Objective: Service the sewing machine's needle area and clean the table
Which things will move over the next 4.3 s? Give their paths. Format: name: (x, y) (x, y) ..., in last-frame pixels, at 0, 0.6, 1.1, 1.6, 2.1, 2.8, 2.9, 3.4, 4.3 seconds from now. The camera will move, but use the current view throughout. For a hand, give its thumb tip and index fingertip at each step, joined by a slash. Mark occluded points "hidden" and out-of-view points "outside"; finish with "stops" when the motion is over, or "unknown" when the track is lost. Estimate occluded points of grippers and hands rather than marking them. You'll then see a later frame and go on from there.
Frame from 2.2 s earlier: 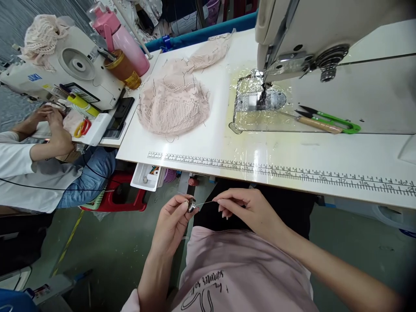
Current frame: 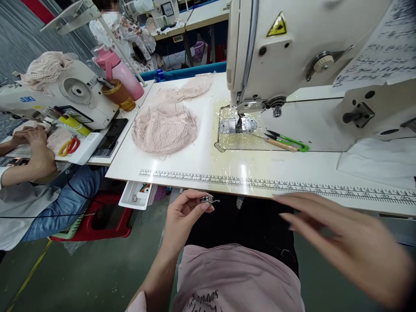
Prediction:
metal bobbin case: (207, 199) (208, 201) (211, 205) (209, 206) (212, 211) (209, 210) (209, 211) (210, 213) (211, 201)
left hand: (207, 202)/(206, 197) (209, 203)/(208, 198) (214, 207)/(212, 201) (211, 207)/(209, 202) (215, 213)/(213, 206) (208, 211)/(210, 207) (209, 212)/(210, 207) (209, 216)/(213, 211) (206, 206)/(215, 194)
right hand: (273, 218)/(260, 198) (226, 201)/(222, 205) (224, 192)/(221, 197) (222, 189)/(222, 197) (226, 181)/(227, 188) (220, 193)/(222, 202) (218, 199)/(215, 201) (217, 206)/(221, 210) (209, 203)/(220, 211)

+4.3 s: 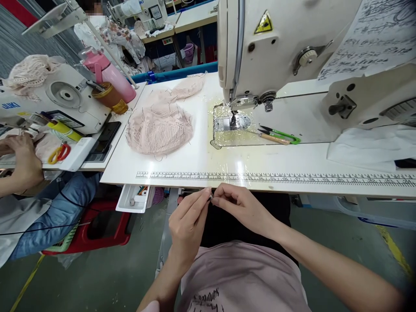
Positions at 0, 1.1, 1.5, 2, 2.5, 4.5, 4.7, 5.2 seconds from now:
metal bobbin case: (211, 197) (226, 221) (197, 198) hidden hidden (193, 156) stops
wooden-handled awl: (271, 139) (271, 139) (271, 139) (267, 135) (261, 128) stops
left hand: (206, 203)/(215, 189) (224, 224)/(230, 217) (197, 197)/(197, 190) (193, 154)/(195, 148) (215, 138)/(216, 134) (232, 120)/(230, 123) (231, 120)/(230, 123) (229, 120)/(228, 123)
right hand: (209, 199)/(220, 206) (217, 189)/(221, 195) (224, 179)/(227, 183) (273, 134)/(273, 137) (267, 125)/(266, 128) (272, 121)/(262, 125) (266, 123)/(257, 128) (261, 124)/(254, 124)

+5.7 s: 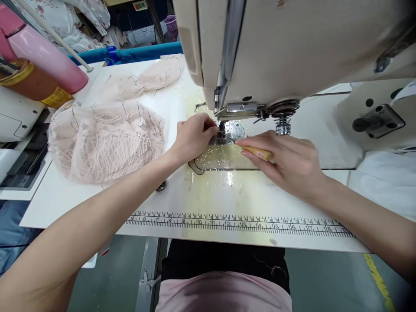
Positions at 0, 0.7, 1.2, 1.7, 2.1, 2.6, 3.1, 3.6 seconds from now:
wooden-handled awl: (250, 149) (242, 156) (242, 157) (242, 158) (247, 157) (246, 157) stops
right hand: (246, 149)/(241, 146) (249, 153)/(243, 156) (253, 151)/(244, 156) (252, 153)/(243, 156) (254, 156)/(248, 157) (256, 153)/(245, 154) (249, 158)/(243, 154) (251, 154)/(243, 156)

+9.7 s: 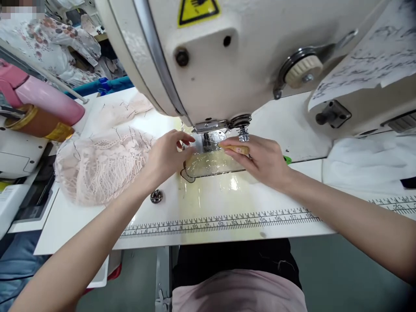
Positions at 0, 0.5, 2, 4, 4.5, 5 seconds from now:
wooden-handled awl: (229, 147) (236, 143) (238, 146) (232, 172) (222, 185) (251, 184)
left hand: (193, 148)/(193, 144) (200, 143)/(201, 139) (202, 138)/(200, 145) (132, 278)/(124, 311) (155, 278)/(170, 270) (187, 201)/(194, 188)
right hand: (227, 151)/(223, 147) (232, 147)/(228, 149) (237, 150)/(230, 145) (231, 171)/(227, 170) (226, 187)/(218, 188) (256, 193)/(245, 186)

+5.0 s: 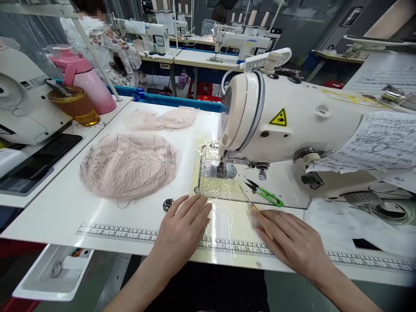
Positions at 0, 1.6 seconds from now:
wooden-handled awl: (257, 214) (270, 186)
right hand: (259, 223)/(253, 214) (280, 191)/(268, 181)

